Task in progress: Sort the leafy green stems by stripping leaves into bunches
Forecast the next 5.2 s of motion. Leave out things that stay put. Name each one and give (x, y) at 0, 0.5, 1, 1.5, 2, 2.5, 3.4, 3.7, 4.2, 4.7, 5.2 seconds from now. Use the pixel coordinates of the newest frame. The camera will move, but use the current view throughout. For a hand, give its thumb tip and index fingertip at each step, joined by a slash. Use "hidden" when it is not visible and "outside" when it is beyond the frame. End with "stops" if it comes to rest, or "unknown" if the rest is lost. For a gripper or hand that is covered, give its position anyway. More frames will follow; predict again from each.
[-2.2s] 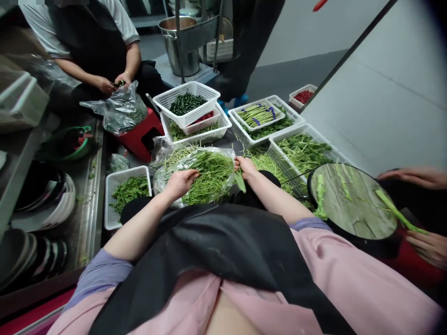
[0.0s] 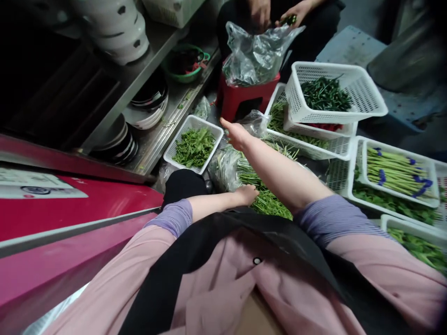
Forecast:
bundle of long green stems: (281, 179) (281, 179) (289, 184) (291, 181) (287, 180) (286, 176) (281, 170) stops
left hand: (254, 199)/(255, 198) (246, 177)/(248, 173) (248, 179)/(249, 172) (256, 166)/(257, 153) (249, 181)/(249, 174) (266, 175)/(269, 167) (253, 179)/(256, 175) (254, 180)/(255, 179) (256, 184)/(256, 184) (262, 191)/(260, 191) (271, 188)/(267, 188)
right hand: (220, 118)/(222, 123) (259, 205)/(258, 194) (259, 209)/(257, 199) (260, 211)/(257, 199) (257, 208)/(254, 201) (272, 175)/(271, 166) (270, 175)/(272, 162) (275, 175)/(272, 164) (278, 173)/(274, 160) (270, 176)/(272, 161) (273, 170)/(271, 161)

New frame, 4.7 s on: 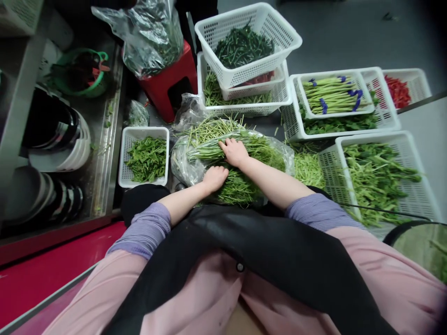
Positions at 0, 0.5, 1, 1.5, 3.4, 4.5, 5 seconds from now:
large bunch of leafy green stems: hidden hidden (228, 187) (224, 183) (247, 166) hidden hidden
bundle of long green stems: (229, 149) (229, 148) (228, 149) (236, 158) stops
left hand: (224, 175)/(224, 175) (224, 173)/(223, 173) (196, 186)/(201, 183) (211, 183)/(214, 179) (235, 164)/(229, 162) unknown
right hand: (224, 158)/(220, 143) (224, 151)/(220, 143) (226, 148)/(218, 142) (227, 184)/(221, 179) (221, 203)/(209, 198) (235, 168)/(225, 162) (260, 136)/(255, 140)

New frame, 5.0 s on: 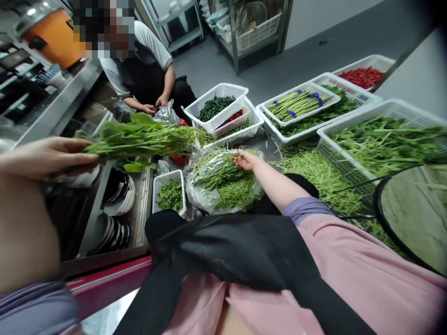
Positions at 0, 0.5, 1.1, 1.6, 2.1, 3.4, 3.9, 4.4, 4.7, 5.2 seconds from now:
large bunch of leafy green stems: hidden (104, 112) (220, 167) (218, 176) (222, 174) (204, 170) (205, 172) (198, 173) (202, 173) (187, 158)
right hand: (238, 152)/(235, 155) (245, 159)/(244, 165) (214, 182)/(220, 184) (220, 192)/(225, 185) (230, 191)/(229, 189) unknown

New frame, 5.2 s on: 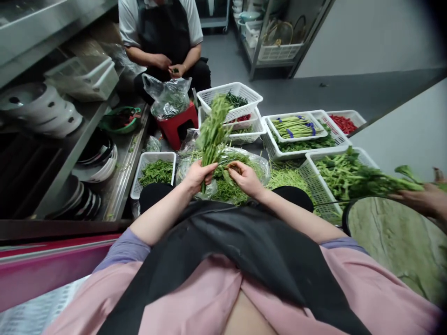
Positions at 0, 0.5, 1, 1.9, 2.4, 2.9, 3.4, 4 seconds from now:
large bunch of leafy green stems: (212, 138) (216, 140) (197, 152) (212, 159) (199, 144) (212, 134) (218, 151) (215, 161)
left hand: (220, 166)/(209, 169) (218, 171)/(208, 172) (196, 180)/(189, 183) (210, 180)/(201, 181) (207, 166)/(198, 168) (215, 159)/(206, 162) (216, 169)/(211, 172) (216, 172)/(209, 173)
right hand: (228, 169)/(226, 169) (263, 151)/(261, 154) (227, 192)/(223, 183) (224, 166)/(224, 169) (235, 185)/(234, 184) (218, 163)/(216, 159) (256, 171)/(252, 172) (242, 170)/(239, 171)

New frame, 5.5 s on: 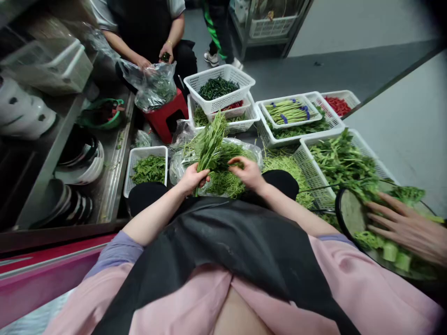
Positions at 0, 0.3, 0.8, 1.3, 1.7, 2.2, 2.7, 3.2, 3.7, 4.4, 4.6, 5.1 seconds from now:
large bunch of leafy green stems: (210, 149) (217, 154) (202, 149) (197, 148) (204, 143) (202, 139) (172, 142) (184, 144) (185, 145) (214, 136) (209, 134) (205, 138)
handful of leafy green sprigs: hidden hidden hidden (235, 153) (233, 157) (233, 154) (248, 155) (257, 142) (255, 135) (231, 157) (228, 162) (266, 156)
left hand: (214, 171)/(206, 171) (219, 173)/(213, 173) (200, 171)/(200, 174) (202, 170)/(196, 169) (205, 177)/(196, 174) (203, 178)/(193, 174) (179, 177)/(171, 175) (187, 178)/(179, 176) (183, 180)/(175, 179) (204, 174)/(194, 171) (204, 172)/(194, 169) (202, 173)/(191, 171)
right hand: (229, 165)/(231, 165) (218, 173)/(217, 174) (222, 167)/(222, 166) (221, 166)/(224, 164) (223, 174)/(223, 172) (242, 153)/(240, 151) (247, 152)/(244, 151) (245, 138)/(242, 136) (252, 140)/(249, 138) (240, 161)/(236, 160) (236, 168)/(234, 166) (258, 148)/(260, 154)

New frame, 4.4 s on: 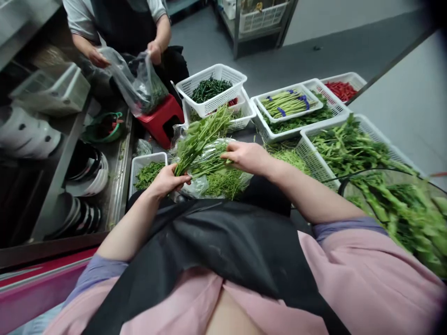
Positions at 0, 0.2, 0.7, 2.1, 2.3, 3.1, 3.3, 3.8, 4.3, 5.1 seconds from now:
large bunch of leafy green stems: (200, 140) (195, 139) (191, 142) (207, 153) (212, 150) (208, 150) (209, 153) (215, 159) (217, 155) (213, 178)
handful of leafy green sprigs: (220, 158) (219, 164) (257, 154) hidden hidden (233, 179) (234, 164) (212, 184) (258, 164) (125, 183)
left hand: (194, 179)/(185, 175) (193, 176)/(185, 173) (191, 177)/(182, 176) (212, 172)/(204, 173) (213, 172)/(205, 172) (207, 175)/(198, 174) (204, 178)/(199, 175) (203, 180)/(201, 177) (208, 178)/(208, 177) (204, 180)/(204, 177)
right hand: (230, 162)/(226, 161) (227, 169)/(226, 167) (248, 147)/(251, 153) (218, 172)/(219, 169) unknown

